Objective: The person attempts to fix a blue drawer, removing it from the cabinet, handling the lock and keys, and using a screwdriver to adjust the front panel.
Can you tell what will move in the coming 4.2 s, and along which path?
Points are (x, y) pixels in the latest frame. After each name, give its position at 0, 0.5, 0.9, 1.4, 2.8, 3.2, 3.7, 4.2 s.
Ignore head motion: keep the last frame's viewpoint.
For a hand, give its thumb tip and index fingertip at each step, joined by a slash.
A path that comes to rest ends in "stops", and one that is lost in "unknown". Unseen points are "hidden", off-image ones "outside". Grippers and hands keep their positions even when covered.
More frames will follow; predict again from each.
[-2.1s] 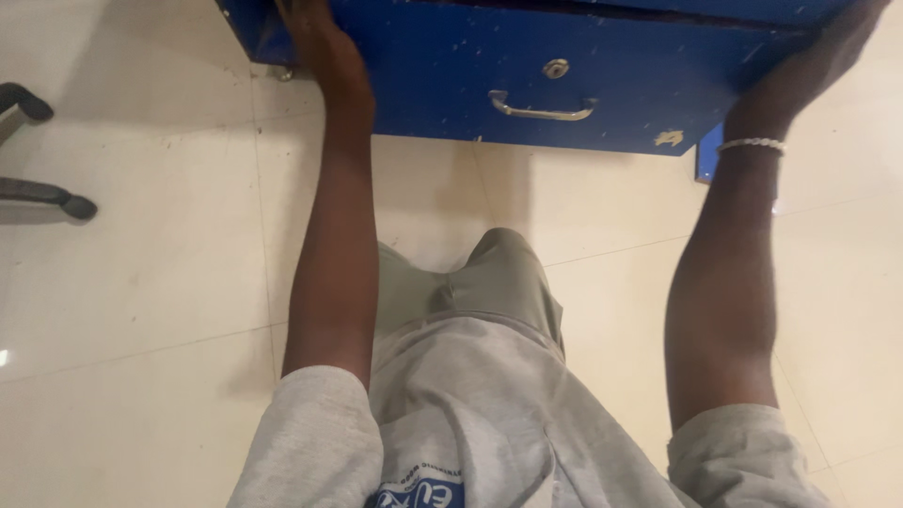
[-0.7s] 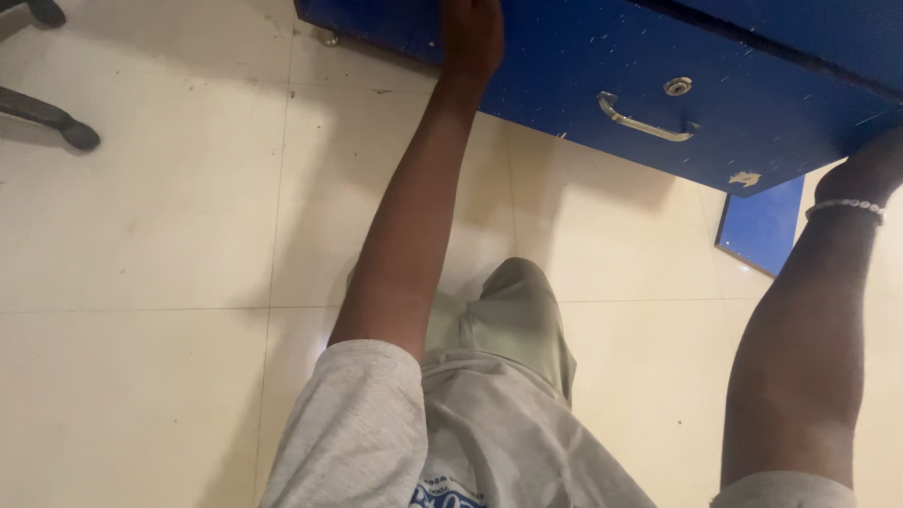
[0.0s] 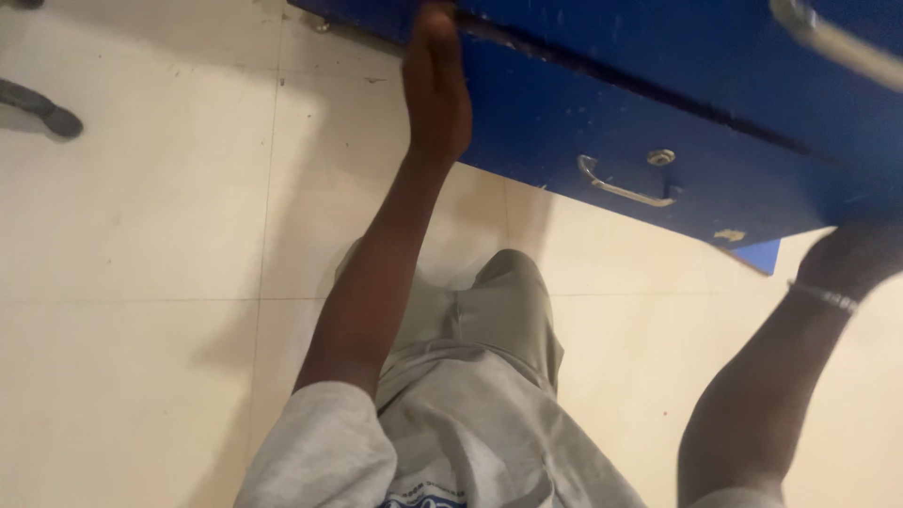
blue drawer with metal handle and lock: (720, 56) (720, 56) (725, 20) (778, 45) (583, 244) stops
blue drawer with handle, lock and torn sticker: (635, 155) (721, 68) (868, 38) hidden outside stops
left hand: (435, 34)/(463, 42) (473, 26)/(488, 13) outside/(486, 3) (414, 92)/(433, 87) (388, 450)/(385, 438) (411, 452)/(414, 433) (469, 395)/(462, 356) (486, 296)/(487, 279)
right hand: outside (900, 168)/outside (697, 74)/outside (641, 171)/(689, 151) outside outside/(530, 493) (495, 447)/(493, 417) (572, 343)/(552, 319)

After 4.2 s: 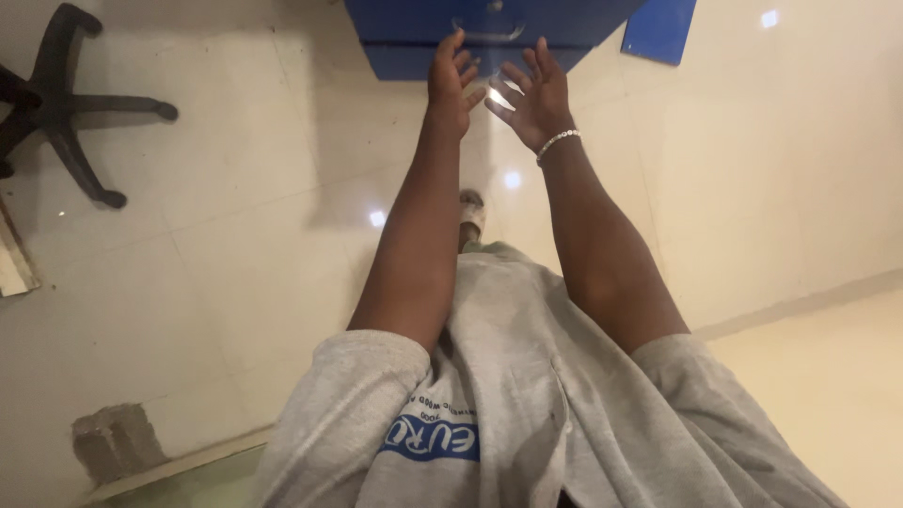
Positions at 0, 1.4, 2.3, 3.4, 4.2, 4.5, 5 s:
blue drawer with metal handle and lock: (487, 18) (500, 20) outside outside outside outside outside
left hand: (463, 43)/(461, 43) (494, 38)/(490, 69) (487, 41)/(484, 66) (495, 36)/(484, 64) (498, 39)/(470, 73) (497, 40)/(479, 70) (498, 40)/(487, 53)
right hand: (540, 46)/(525, 57) (542, 35)/(515, 49) (534, 41)/(503, 57) (539, 38)/(507, 55) (542, 44)/(520, 61) (540, 42)/(522, 59) (582, 52)/(532, 57)

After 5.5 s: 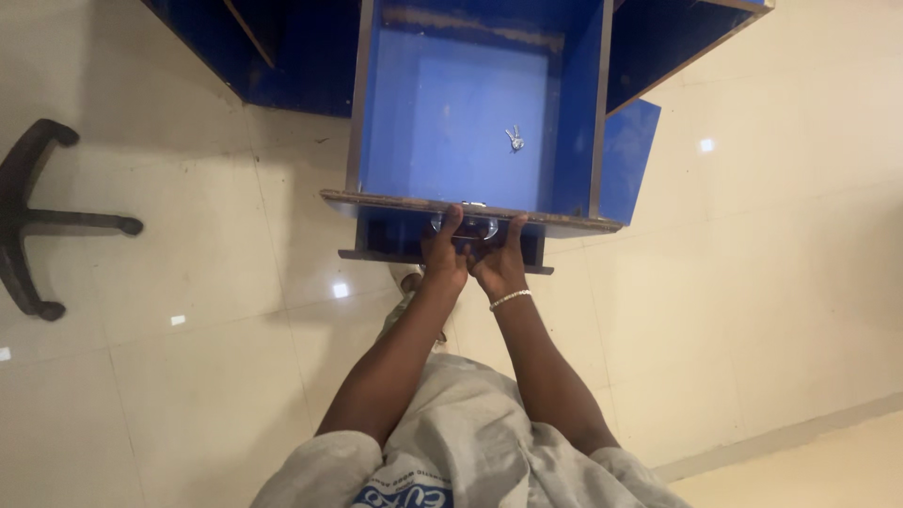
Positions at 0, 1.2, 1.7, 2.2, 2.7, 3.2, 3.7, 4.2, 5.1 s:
blue drawer with metal handle and lock: (477, 134) (482, 133) (484, 122) (498, 116) (499, 106) (433, 98) (440, 119) stops
blue drawer with handle, lock and torn sticker: (446, 248) (446, 248) (446, 248) (446, 248) (446, 248) (419, 216) (419, 207) (422, 234) hidden
bunch of small silver keys: (515, 140) (515, 140) (515, 140) (515, 140) (515, 140) (515, 140) (515, 140) (500, 111) (487, 240)
left hand: (458, 207)/(449, 205) (461, 205)/(458, 208) (457, 212)/(445, 215) (463, 204)/(440, 206) (454, 158)/(458, 158) (392, 163)/(407, 163) (369, 234)/(375, 238) (367, 239)/(390, 237) (345, 184)/(378, 182)
right hand: (530, 216)/(488, 214) (525, 209)/(489, 198) (525, 218)/(484, 217) (529, 215)/(503, 219) (542, 169)/(516, 170) (441, 269)/(436, 258) (448, 241)/(442, 243) (508, 138)/(505, 114) (508, 226)/(490, 226)

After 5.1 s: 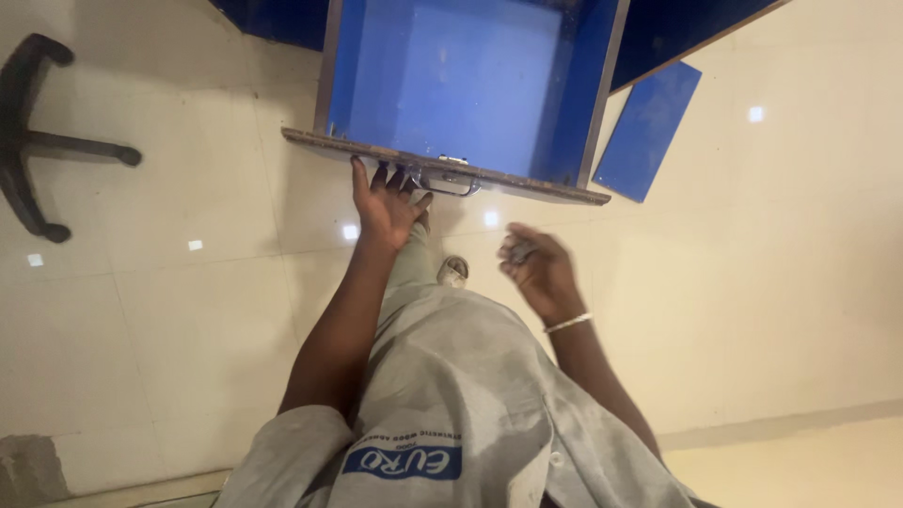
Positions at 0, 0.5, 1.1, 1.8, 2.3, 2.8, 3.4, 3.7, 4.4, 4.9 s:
blue drawer with metal handle and lock: (463, 96) (454, 104) (487, 133) (473, 103) (479, 94) outside stops
bunch of small silver keys: (516, 250) (491, 240) hidden hidden hidden (478, 191) (460, 180) (486, 154) (479, 97) (494, 71)
left hand: (352, 165)/(387, 161) (348, 174)/(388, 174) (382, 178)/(416, 164) (374, 98)/(420, 74) (371, 90)/(419, 90) (470, 190)/(470, 183) (452, 159)/(453, 165) (480, 141)/(469, 143) (472, 101)/(474, 97) (488, 62)/(485, 54)
right hand: (534, 225)/(513, 223) (496, 209)/(495, 213) (509, 196)/(504, 196) (517, 123)/(513, 124) (517, 128)/(514, 120) (483, 194)/(485, 179) (475, 192)/(481, 189) (471, 161)/(475, 143) (485, 114)/(472, 124) (491, 88)/(494, 72)

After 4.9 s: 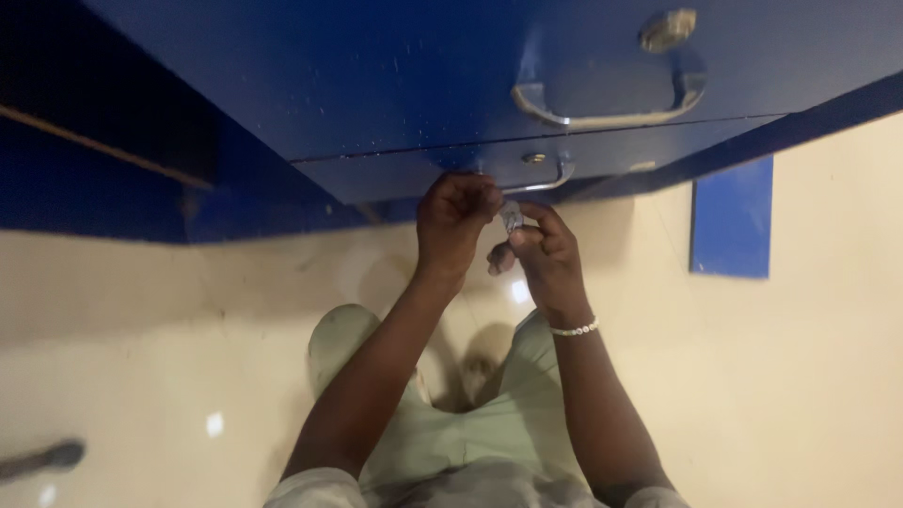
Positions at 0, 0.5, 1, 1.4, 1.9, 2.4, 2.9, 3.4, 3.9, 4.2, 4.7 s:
bunch of small silver keys: (511, 217) (506, 231) (500, 235) (516, 257) (543, 289) (549, 259) (563, 281) (562, 261) (560, 208) stops
left hand: (496, 195)/(488, 186) (492, 208)/(491, 201) (464, 220)/(458, 210) (489, 246)/(483, 233) (525, 306)/(517, 263) (539, 254)/(551, 251) (551, 252)/(550, 240) (544, 238)/(543, 212) (513, 227)/(524, 212) (516, 231)/(525, 209) (522, 237)/(527, 214)
right hand: (514, 233)/(510, 206) (507, 239)/(497, 237) (531, 243)/(532, 220) (552, 266)/(548, 251) (564, 291)/(566, 271) (530, 279)/(553, 261) (557, 298)/(577, 267) (563, 271)/(556, 268) (565, 220)/(561, 221) stops

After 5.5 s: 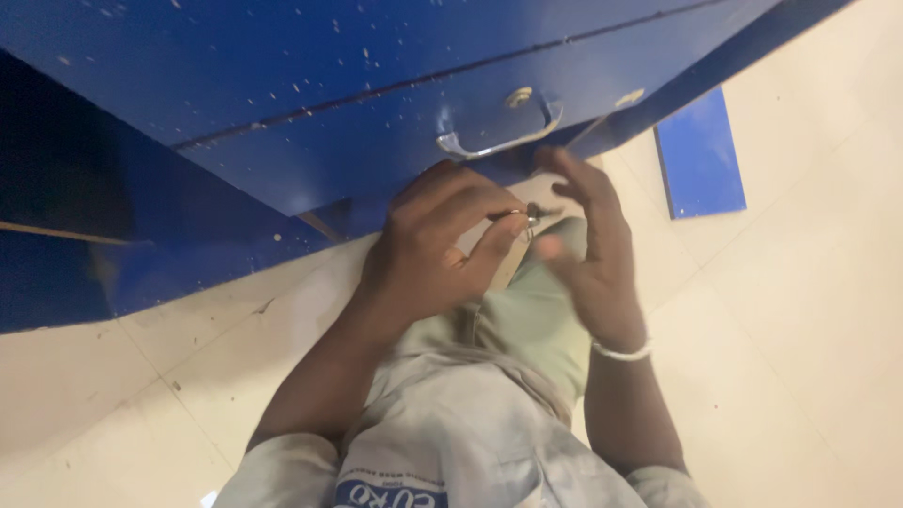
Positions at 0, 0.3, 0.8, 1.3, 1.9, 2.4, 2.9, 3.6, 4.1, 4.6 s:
bunch of small silver keys: (531, 220) (516, 224) (533, 180) (539, 136) (529, 131) (534, 142) (534, 199) (525, 232) (519, 204) (513, 203)
left hand: (517, 222)/(512, 208) (500, 185)/(502, 183) (502, 178)/(505, 159) (500, 190)/(493, 149) (496, 190)/(493, 150) (497, 189)/(493, 151) (508, 225)/(508, 196) (514, 220)/(529, 194) (510, 176)/(510, 169) (502, 174)/(507, 160)
right hand: (561, 233)/(549, 170) (532, 232)/(505, 217) (531, 194)/(532, 202) (542, 157)/(547, 173) (530, 139)/(537, 152) (535, 151)/(538, 169) (566, 191)/(543, 191) (553, 208)/(529, 226) (526, 210)/(522, 206) (516, 200)/(517, 203)

